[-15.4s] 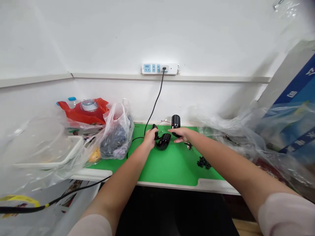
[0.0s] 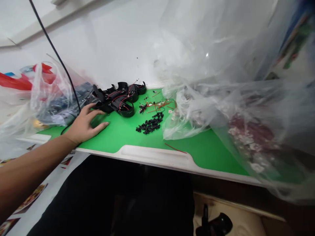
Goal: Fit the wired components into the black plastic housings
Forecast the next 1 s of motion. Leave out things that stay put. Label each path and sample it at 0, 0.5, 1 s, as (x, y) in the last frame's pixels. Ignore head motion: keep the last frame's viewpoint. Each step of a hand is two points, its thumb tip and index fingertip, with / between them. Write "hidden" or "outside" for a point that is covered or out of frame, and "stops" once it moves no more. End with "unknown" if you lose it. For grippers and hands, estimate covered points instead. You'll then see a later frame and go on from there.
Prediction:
left hand: (107, 123)/(106, 114) (93, 123)/(92, 113) (112, 127)/(118, 113)

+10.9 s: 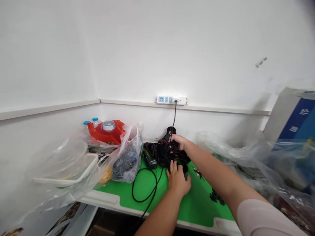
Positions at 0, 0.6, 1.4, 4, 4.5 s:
black plastic housing with red wire: hidden (191, 140) (207, 151) (194, 159) (194, 158)
left hand: (188, 176)/(183, 169) (187, 175)/(183, 165) (206, 152)/(203, 148) (201, 157)/(193, 149) (201, 155)/(193, 149)
right hand: (170, 142)/(167, 136) (189, 140)/(185, 136) (214, 139)/(211, 142) unknown

